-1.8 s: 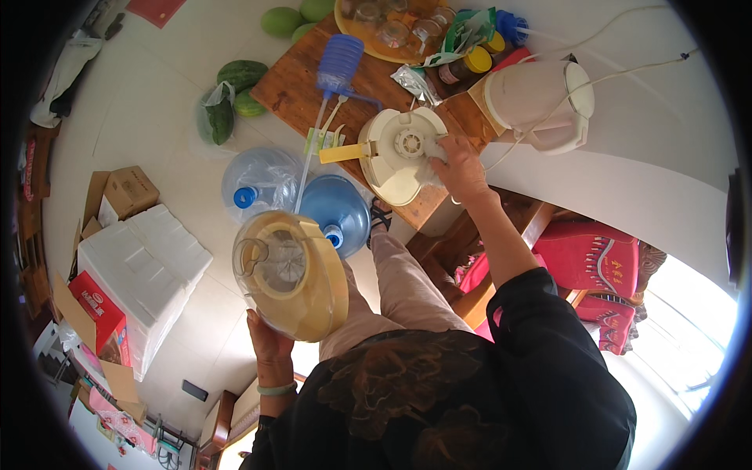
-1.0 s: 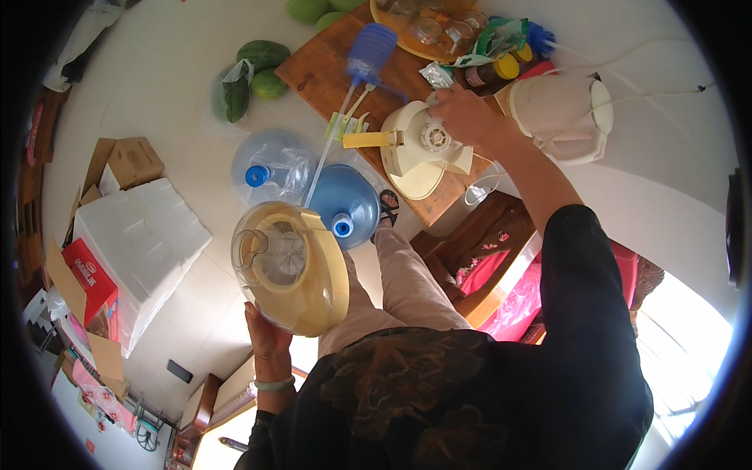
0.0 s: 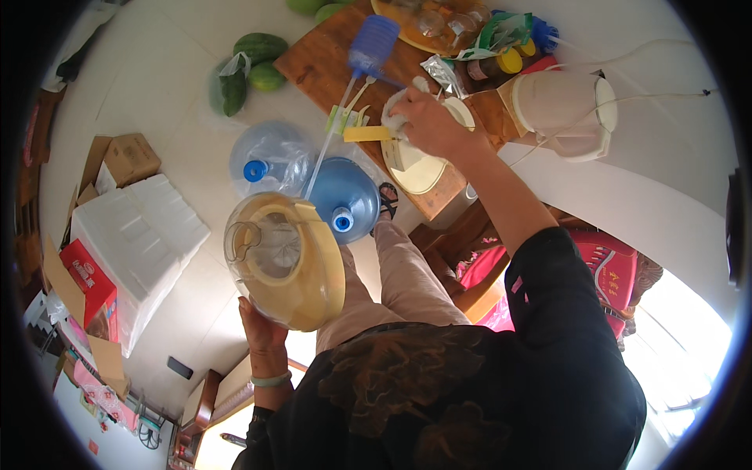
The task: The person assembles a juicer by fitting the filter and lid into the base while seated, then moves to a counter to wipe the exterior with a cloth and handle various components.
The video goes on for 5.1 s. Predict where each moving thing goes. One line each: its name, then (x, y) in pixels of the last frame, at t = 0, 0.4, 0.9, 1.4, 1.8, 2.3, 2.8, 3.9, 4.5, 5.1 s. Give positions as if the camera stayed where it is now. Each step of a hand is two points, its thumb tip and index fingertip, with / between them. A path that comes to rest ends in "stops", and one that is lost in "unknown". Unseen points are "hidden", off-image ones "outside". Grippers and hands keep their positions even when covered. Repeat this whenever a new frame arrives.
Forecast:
juicer top with clear lid: (284, 261) (280, 258) (286, 251) (286, 248) (294, 239) (357, 194) (444, 152) (442, 151) stops
white cleaning cloth: (397, 110) (417, 170) (424, 162) (426, 186) (466, 157) (448, 222) (475, 240) (467, 227) (459, 231) (435, 238)
left hand: (237, 297)/(264, 266) (233, 292)/(254, 260) (237, 284)/(258, 251) (233, 279)/(259, 249) (238, 267)/(263, 236) (300, 215)/(319, 192) (416, 163)/(405, 135) (428, 178)/(395, 132) (415, 146)/(384, 121) (447, 122)/(434, 78)
right hand: (409, 127)/(393, 116) (423, 191)/(412, 172) (424, 181)/(425, 153) (436, 190)/(446, 169) (470, 165)/(474, 144) (455, 213)/(456, 205) (498, 207)/(464, 183) (478, 197)/(456, 183) (474, 195)/(454, 183) (440, 207)/(439, 188)

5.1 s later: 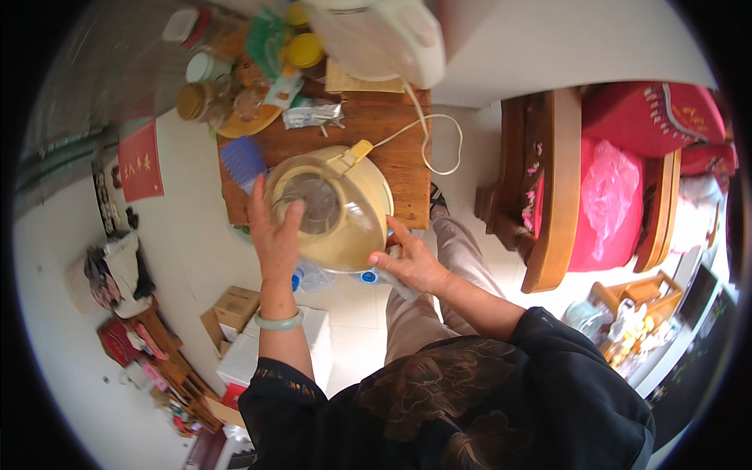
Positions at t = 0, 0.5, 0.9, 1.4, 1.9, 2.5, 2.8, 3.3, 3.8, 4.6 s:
juicer top with clear lid: (324, 215) (322, 217) (313, 219) (312, 219) (311, 218) (310, 216) stops
white cleaning cloth: (399, 276) (411, 269) (419, 265) (377, 175) (362, 166) (382, 192) (363, 192) (357, 200) (391, 174) (364, 214)
left hand: (297, 203)/(263, 178) (274, 205)/(254, 178) (275, 201)/(251, 175) (271, 196)/(253, 172) unknown
right hand: (369, 260)/(385, 215) (361, 264)/(381, 223) (424, 226)/(409, 231) (378, 182)/(371, 169) (359, 175)/(351, 158) (361, 222)/(365, 197) (344, 228)/(338, 214) (359, 239)/(354, 236) (390, 210)/(387, 205) (339, 244)/(335, 239)

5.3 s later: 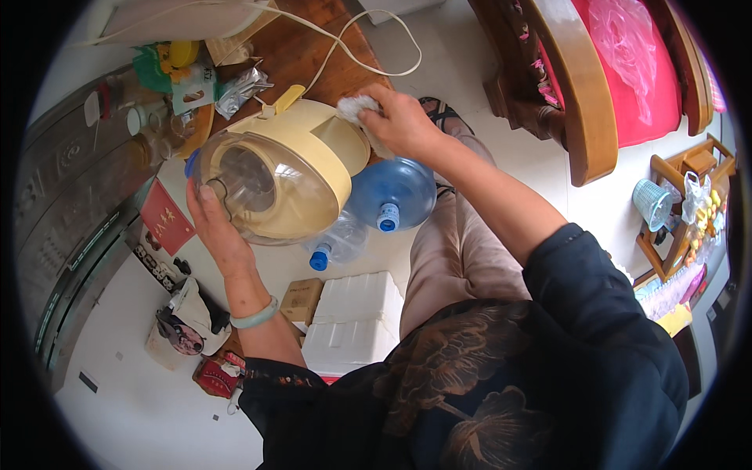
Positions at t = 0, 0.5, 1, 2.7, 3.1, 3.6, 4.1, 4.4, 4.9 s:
juicer top with clear lid: (271, 186) (272, 183) (275, 175) (265, 175) (276, 146) (285, 126) (264, 177) (247, 195) (238, 204)
white cleaning cloth: (362, 116) (374, 136) (345, 209) (317, 176) (312, 180) (313, 178) (261, 249) (240, 179) (293, 155)
left hand: (202, 188)/(195, 177) (207, 182)/(197, 173) (221, 169)/(202, 168) (316, 177)/(309, 175) (325, 188)/(306, 179) (326, 180)/(303, 178) (262, 249)/(254, 241) (249, 187)/(238, 177) (293, 165)/(298, 160)
right hand: (368, 114)/(359, 100) (366, 153)/(368, 126) (339, 181)/(349, 169) (203, 120)/(217, 91) (211, 92)/(226, 68) (216, 70)/(239, 49) (220, 103)/(238, 77) (224, 114)/(237, 87) (226, 121)/(240, 91)

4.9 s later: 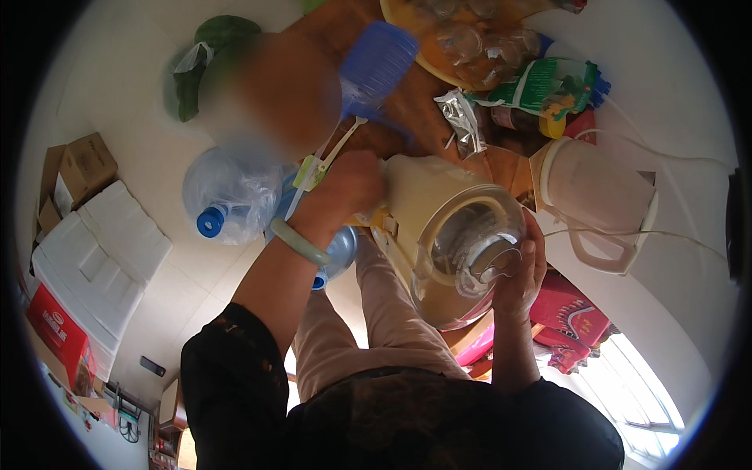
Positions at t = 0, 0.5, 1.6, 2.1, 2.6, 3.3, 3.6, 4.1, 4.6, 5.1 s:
juicer top with clear lid: (468, 255) (472, 254) (526, 226) (548, 216) (547, 215) (473, 250) (470, 254) (471, 254) (460, 254) (460, 254)
white cleaning cloth: (383, 176) (452, 183) (438, 170) (456, 129) (509, 180) (431, 163) (447, 174) (481, 223) (447, 207) (456, 200)
left hand: (371, 179)/(371, 178) (436, 183)/(452, 165) (447, 162)/(452, 160) (496, 114)/(495, 101) (545, 209)/(521, 129) (469, 294)/(469, 201) (468, 291)/(469, 198) (474, 275)/(475, 188) (390, 309)/(365, 240) (230, 320)/(225, 302)
right hand: (532, 242)/(523, 211) (527, 243)/(519, 213) (494, 261)/(507, 221) (512, 259)/(514, 214) (530, 181)/(528, 146) (448, 170)/(441, 152) (466, 171)/(456, 157) (508, 222)/(498, 207) (451, 229)/(469, 217) (415, 302)/(404, 292)

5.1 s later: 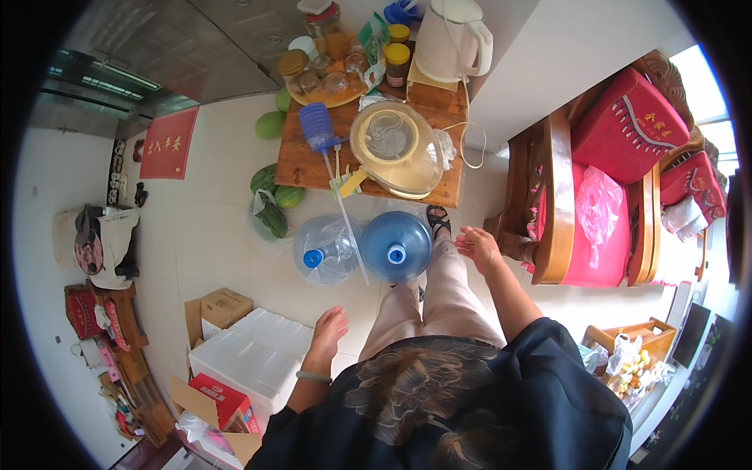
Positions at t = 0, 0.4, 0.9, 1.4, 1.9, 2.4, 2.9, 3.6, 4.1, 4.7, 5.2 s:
cream juicer base with yellow latches: (358, 177) (358, 177) (358, 177) (359, 177) (351, 170) (357, 172) (349, 176) (335, 191) (326, 203) stops
left hand: (341, 306)/(341, 303) (347, 193)/(358, 202) (340, 198)/(348, 188) (350, 198)/(351, 194) (353, 188)/(354, 186) (365, 175)/(365, 173) (365, 174)/(366, 170) (364, 174)/(369, 168) (366, 181)/(371, 177) (370, 173)/(379, 172) (367, 172)/(377, 174)
right hand: (469, 222)/(462, 225) (455, 144)/(441, 153) (433, 126)/(429, 135) (437, 120)/(437, 118) (436, 102)/(426, 105) (432, 99)/(423, 109) (440, 103)/(428, 109) (439, 103)/(428, 110) (436, 111)/(429, 116) (432, 125)/(430, 119) (442, 115)/(440, 113)

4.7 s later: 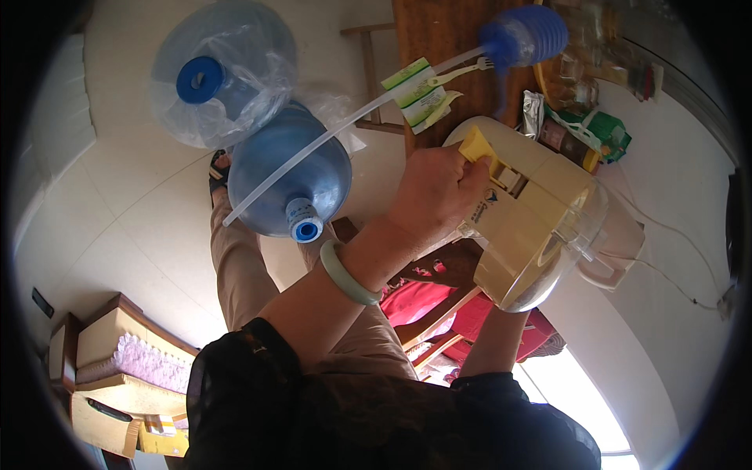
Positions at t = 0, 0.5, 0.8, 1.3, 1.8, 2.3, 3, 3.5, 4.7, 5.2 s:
juicer top with clear lid: (543, 239) (543, 239) (543, 239) (543, 239) (543, 239) (543, 239) (543, 239) (546, 228) (525, 227) (524, 225)
cream juicer base with yellow latches: (493, 170) (485, 166) (480, 153) (478, 136) (518, 147) (581, 187) (544, 178) (543, 201) (534, 163) (529, 165)
left hand: (483, 168)/(475, 173) (485, 165)/(476, 175) (490, 167)/(473, 184) (521, 222)/(507, 152) (544, 285)/(540, 182) (540, 288)/(538, 188) (525, 233)/(510, 163) (542, 244)/(516, 162) (514, 180)/(461, 138) (531, 192)/(473, 139)
right hand: (549, 246)/(543, 225) (556, 251)/(545, 230) (562, 255)/(548, 231) (561, 255)/(545, 230) (560, 256)/(542, 230) (561, 240)/(541, 212) (559, 237)/(536, 202) (552, 223)/(536, 194) (555, 226)/(523, 188) (546, 225)/(523, 188)

